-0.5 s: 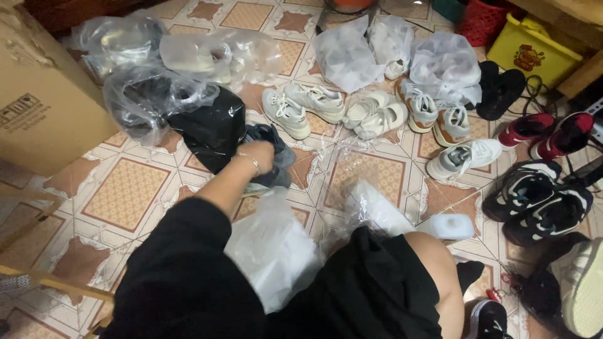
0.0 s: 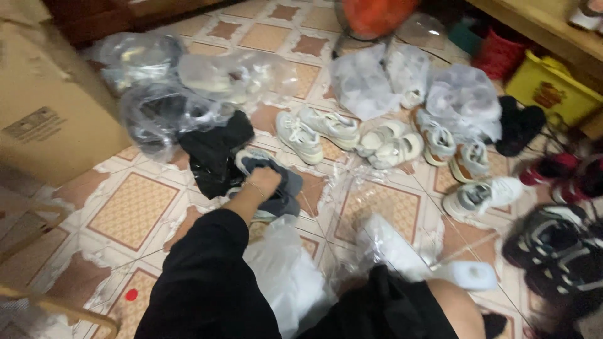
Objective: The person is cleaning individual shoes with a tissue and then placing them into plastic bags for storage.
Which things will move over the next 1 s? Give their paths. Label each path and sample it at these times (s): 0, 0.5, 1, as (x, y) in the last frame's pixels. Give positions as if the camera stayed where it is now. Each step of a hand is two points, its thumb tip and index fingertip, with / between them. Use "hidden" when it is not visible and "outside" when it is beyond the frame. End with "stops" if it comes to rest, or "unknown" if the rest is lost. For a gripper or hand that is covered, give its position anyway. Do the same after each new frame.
pair of gray knit sneakers: (269, 184) (312, 217) outside
left hand: (270, 182)/(272, 182) (298, 225)/(308, 224) outside

